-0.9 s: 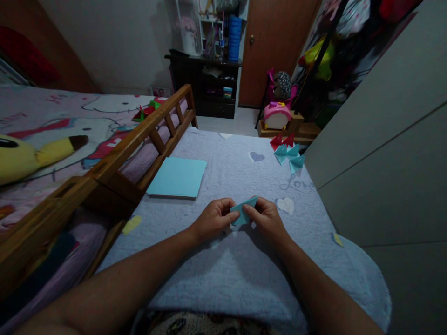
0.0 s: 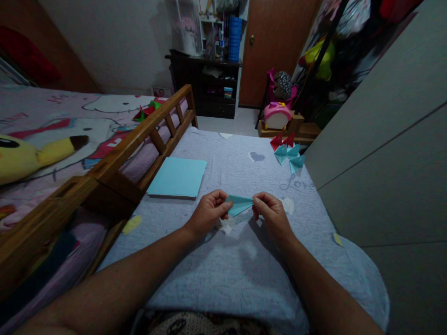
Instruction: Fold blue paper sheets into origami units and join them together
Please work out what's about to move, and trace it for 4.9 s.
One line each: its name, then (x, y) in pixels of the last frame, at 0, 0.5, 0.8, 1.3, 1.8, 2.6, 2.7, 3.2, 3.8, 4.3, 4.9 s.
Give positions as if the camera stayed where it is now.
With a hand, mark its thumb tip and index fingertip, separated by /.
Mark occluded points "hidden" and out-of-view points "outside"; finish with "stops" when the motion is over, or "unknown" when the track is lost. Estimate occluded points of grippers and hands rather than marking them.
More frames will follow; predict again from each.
folded light blue origami paper: (239, 205) (232, 199) (235, 195) (234, 198) (237, 203) (236, 204) (236, 204) (235, 204) (235, 206) (235, 210) (236, 215)
left hand: (236, 204)/(228, 204) (225, 193)/(221, 189) (231, 198)/(229, 191) (227, 198)/(229, 190) (227, 205)/(233, 194) (230, 205)/(232, 194) (233, 209)/(234, 193) (233, 210)/(235, 194) (233, 209)/(236, 198) (235, 201)/(240, 202) (242, 208)/(240, 207)
right hand: (252, 199)/(253, 205) (244, 206)/(248, 214) (245, 203)/(249, 210) (246, 213)/(246, 210) (246, 206)/(245, 195) (245, 208)/(244, 196) (244, 209)/(244, 196) (242, 212)/(243, 197) (241, 214)/(241, 200) (241, 212)/(241, 198) (235, 215)/(238, 203)

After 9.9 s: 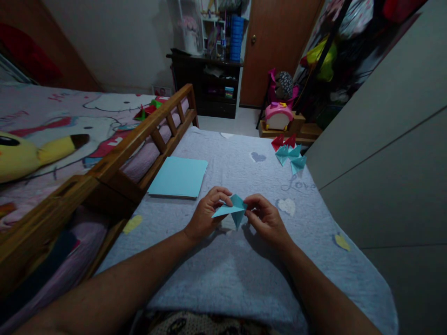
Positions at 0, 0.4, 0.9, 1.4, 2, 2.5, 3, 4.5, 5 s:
right hand: (245, 212)/(244, 207) (245, 212)/(244, 205) (243, 218)/(240, 212) (240, 220)/(239, 212) (234, 236)/(238, 204) (235, 233)/(238, 204) (236, 234)/(240, 204) (246, 209)/(244, 212) (245, 214)/(242, 202)

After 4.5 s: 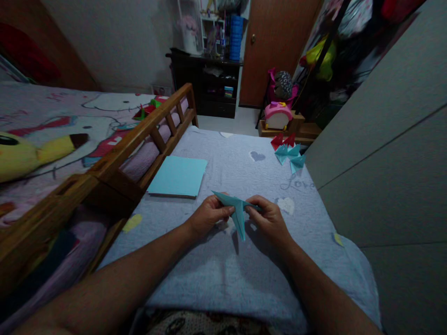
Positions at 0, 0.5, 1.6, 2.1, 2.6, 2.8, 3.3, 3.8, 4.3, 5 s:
left hand: (239, 209)/(232, 212) (238, 211)/(237, 208) (238, 215)/(233, 201) (237, 201)/(237, 202) (241, 205)/(240, 208) stops
right hand: (245, 208)/(244, 210) (245, 212)/(242, 201) (244, 206)/(244, 207) (240, 208)/(239, 211) (240, 209)/(238, 212) (240, 209)/(240, 211) (241, 209)/(241, 208) (246, 207)/(248, 209) (247, 208)/(246, 207) (246, 209)/(241, 204)

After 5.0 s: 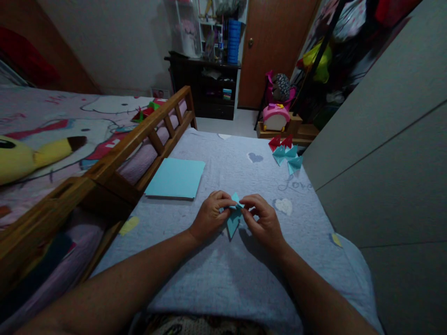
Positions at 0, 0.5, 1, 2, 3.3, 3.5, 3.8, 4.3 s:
left hand: (231, 208)/(240, 207) (230, 213)/(237, 215) (233, 208)/(236, 211) (233, 209)/(233, 213) (231, 212)/(233, 215) (232, 211)/(232, 216) (234, 209)/(235, 212) (234, 210)/(236, 210)
right hand: (243, 210)/(238, 206) (244, 213)/(238, 210) (242, 211)/(239, 209) (240, 207)/(237, 210) (237, 212)/(238, 216) (238, 212)/(238, 214) (244, 207)/(242, 202) (243, 205)/(246, 194)

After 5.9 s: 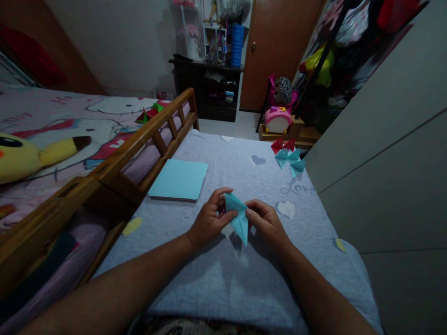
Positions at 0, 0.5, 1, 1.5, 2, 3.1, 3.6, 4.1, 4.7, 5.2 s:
folded light blue origami paper: (238, 216) (234, 209) (237, 207) (236, 200) (235, 202) (236, 209) (235, 212) (236, 212) (238, 218) (242, 212)
left hand: (237, 212)/(234, 192) (239, 211)/(235, 200) (233, 201)/(238, 200) (239, 210)/(236, 202) (239, 209)/(237, 205) (234, 213)/(237, 206) (237, 214)/(241, 203) (233, 213)/(240, 205) (235, 216)/(238, 213) (240, 220)/(236, 227)
right hand: (244, 210)/(242, 212) (244, 221)/(244, 205) (244, 210)/(249, 207) (247, 211)/(252, 210) (246, 214)/(241, 210) (250, 217)/(249, 221) (247, 222)/(242, 220) (246, 219)/(237, 217) (248, 218)/(242, 214) (241, 217)/(241, 220)

